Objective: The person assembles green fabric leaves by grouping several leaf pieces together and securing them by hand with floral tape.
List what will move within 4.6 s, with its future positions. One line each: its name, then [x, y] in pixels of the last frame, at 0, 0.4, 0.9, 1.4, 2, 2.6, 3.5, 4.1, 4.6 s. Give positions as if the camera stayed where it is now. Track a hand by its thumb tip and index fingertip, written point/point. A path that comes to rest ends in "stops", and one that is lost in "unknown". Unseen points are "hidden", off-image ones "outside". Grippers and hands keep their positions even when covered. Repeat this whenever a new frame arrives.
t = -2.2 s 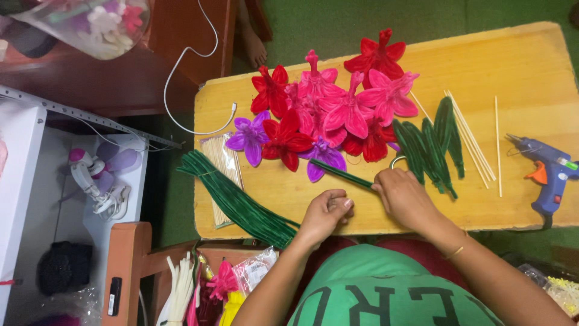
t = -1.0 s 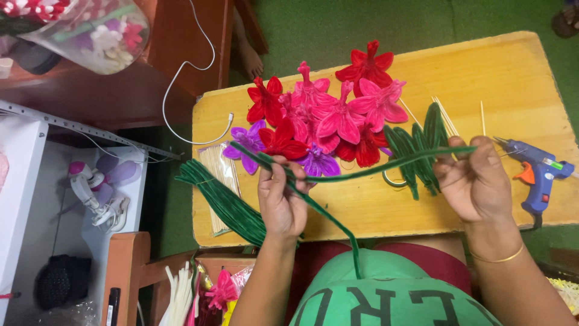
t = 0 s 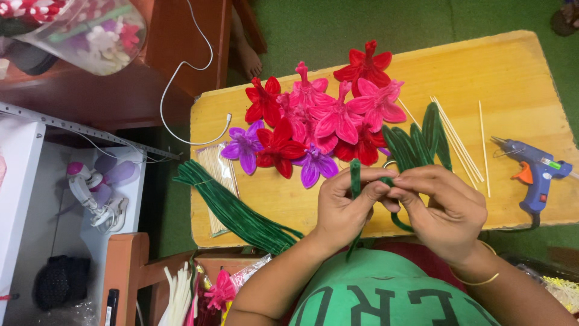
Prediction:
green pipe cleaner: [400, 223] [384, 183] [358, 173] [357, 185] [354, 193] stops
green pipe cleaner: [356, 192] [330, 193] [321, 190] [308, 198] [341, 186] [315, 185] [383, 242] [382, 235] [357, 184]
left hand: [385, 184]/[394, 173] [342, 159]/[346, 160] [304, 149]/[311, 152] [251, 168]/[275, 144] [250, 164]/[262, 152] [254, 172]/[255, 160] [380, 195]/[386, 180] [367, 188]/[367, 183] [316, 162]/[317, 159]
right hand: [392, 187]/[398, 182] [398, 210]/[401, 191] [396, 198]/[407, 191] [385, 197]/[388, 188] [416, 194]/[403, 185] [399, 195]/[396, 197] [378, 201]/[391, 191] [383, 232]/[392, 203] [393, 217]/[403, 211]

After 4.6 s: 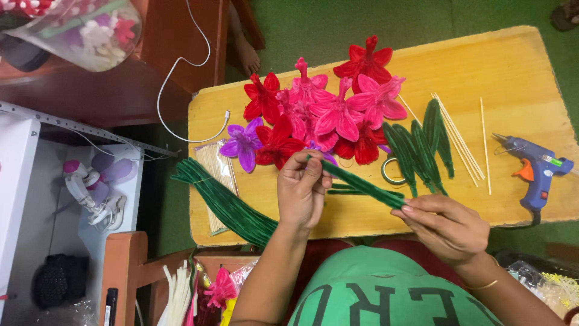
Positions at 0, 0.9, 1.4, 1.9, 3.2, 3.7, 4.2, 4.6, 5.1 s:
green pipe cleaner: [348, 190] [352, 189] [360, 180] [387, 180] [407, 218] [406, 214] [405, 211] [401, 213] [398, 207]
green pipe cleaner: [357, 183] [319, 184] [343, 200] [339, 199] [349, 202] [351, 200] [355, 177] [357, 179] [356, 187]
left hand: [316, 160]/[317, 157] [323, 190]/[325, 178] [371, 191]/[367, 186] [346, 173]/[343, 154] [357, 177]/[351, 172] [359, 178]/[352, 172] [359, 183]/[353, 177] [356, 184]/[352, 179] [358, 190]/[354, 187]
right hand: [394, 216]/[405, 210] [370, 190]/[372, 184] [373, 205]/[380, 187] [395, 199]/[394, 191] [398, 228]/[408, 222] [395, 225]/[406, 218] [395, 221]/[406, 216] [389, 227]/[397, 220] [386, 216]/[394, 206]

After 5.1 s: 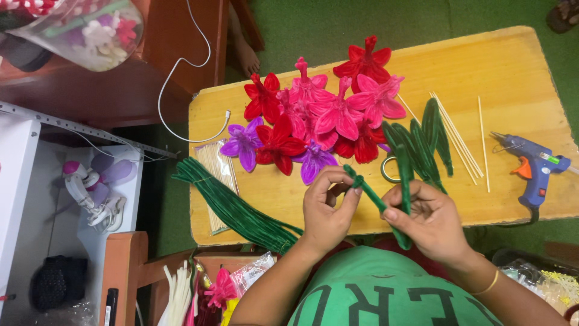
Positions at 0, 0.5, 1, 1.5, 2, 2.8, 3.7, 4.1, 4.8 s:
green pipe cleaner: [398, 201] [411, 190] [417, 185] [418, 189] [401, 179] [407, 205] [401, 187] [402, 196] [364, 165]
green pipe cleaner: [356, 184] [354, 205] [360, 201] [354, 208] hidden hidden [314, 186] [337, 203] [355, 178]
left hand: [358, 186]/[354, 183] [368, 199]/[374, 197] [373, 197]/[380, 193] [372, 209]/[374, 212] [376, 221]/[384, 224] [376, 207]/[382, 211] [381, 197]/[375, 201] [383, 212]/[383, 221] [392, 197]/[399, 190]
right hand: [386, 213]/[394, 202] [403, 166]/[403, 166] [430, 135]/[436, 149] [536, 150]/[406, 135] [382, 212]/[380, 212] [392, 201]/[376, 197] [391, 197]/[395, 204] [405, 203]/[392, 201] [395, 193]/[406, 185]

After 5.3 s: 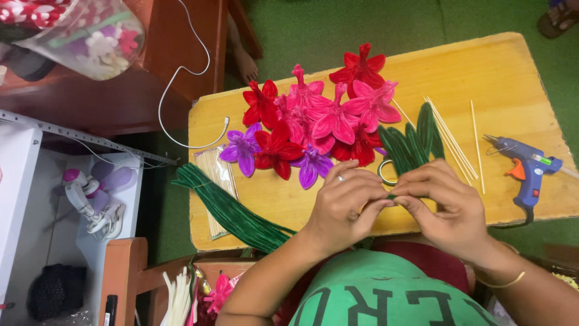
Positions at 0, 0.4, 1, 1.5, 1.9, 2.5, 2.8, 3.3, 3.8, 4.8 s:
green pipe cleaner: [391, 197] [372, 192] [372, 241] [386, 209] [371, 185] [354, 173] [348, 171] [343, 171] [341, 172] [333, 170]
left hand: [393, 199]/[385, 199] [376, 179]/[375, 179] [389, 217]/[371, 203] [383, 221]/[406, 211] [381, 209]/[393, 193] [378, 193]/[377, 172] [373, 187]/[369, 168] [366, 187]/[360, 165] [366, 190]/[355, 165] [369, 188]/[352, 161]
right hand: [396, 197]/[393, 194] [380, 195]/[384, 195] [388, 206]/[386, 211] [386, 158]/[383, 166] [379, 131]/[371, 128] [389, 183]/[381, 185] [374, 192]/[374, 181] [376, 190]/[370, 184] [381, 190]/[373, 184] [373, 194]/[371, 186]

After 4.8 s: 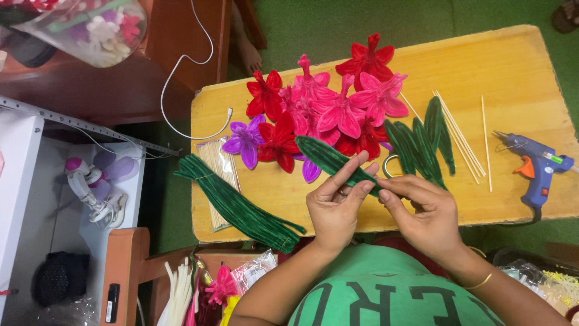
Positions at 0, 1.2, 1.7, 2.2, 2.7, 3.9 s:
green pipe cleaner: [338, 165] hidden hidden [372, 176] [358, 199] [367, 233]
left hand: [374, 184]/[358, 157] [378, 199]/[384, 192] [366, 198]/[372, 195] [368, 177]/[369, 183] [385, 204]/[386, 204] [385, 224]/[381, 231]
right hand: [379, 190]/[377, 182] [388, 191]/[384, 197] [381, 191]/[377, 197] [394, 178]/[391, 172] [395, 189]/[394, 193] [396, 224]/[403, 219]

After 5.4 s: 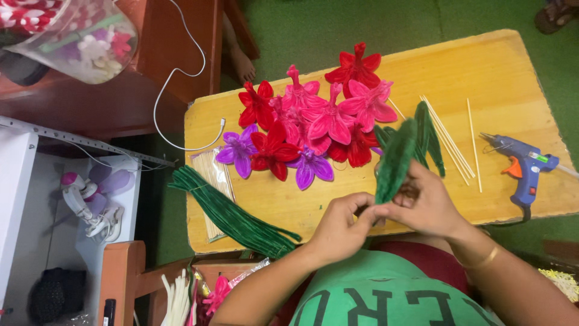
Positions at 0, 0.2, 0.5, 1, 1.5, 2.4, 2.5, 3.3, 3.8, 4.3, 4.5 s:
green pipe cleaner: [395, 163] [401, 183] [391, 199] [404, 180] [392, 196] [420, 156] [418, 151] [426, 148] stops
bundle of green pipe cleaners: [230, 216] [230, 216] [230, 216] [230, 216] [230, 216] [223, 230] [223, 225] [249, 225] [275, 203] [219, 205] [228, 204]
few green pipe cleaners: hidden hidden hidden hidden hidden hidden hidden hidden [315, 191] [340, 162] [326, 174]
left hand: [377, 208]/[382, 219] [382, 223]/[377, 238] [372, 230]/[369, 245] [377, 225]/[377, 244] [371, 232]/[375, 250] [218, 210]/[180, 207] [229, 204]/[188, 203] [285, 195]/[280, 182] [295, 187]/[286, 181] [220, 186]/[214, 188] [234, 192]/[204, 197]
right hand: [376, 211]/[386, 177] [371, 186]/[378, 185] [427, 121]/[434, 132] [362, 206]/[371, 204] [446, 129]/[457, 139] [419, 167]/[435, 154] [424, 164]/[434, 152] [317, 223]/[313, 203] [335, 204]/[325, 195] [379, 193]/[372, 183] [360, 194]/[359, 184]

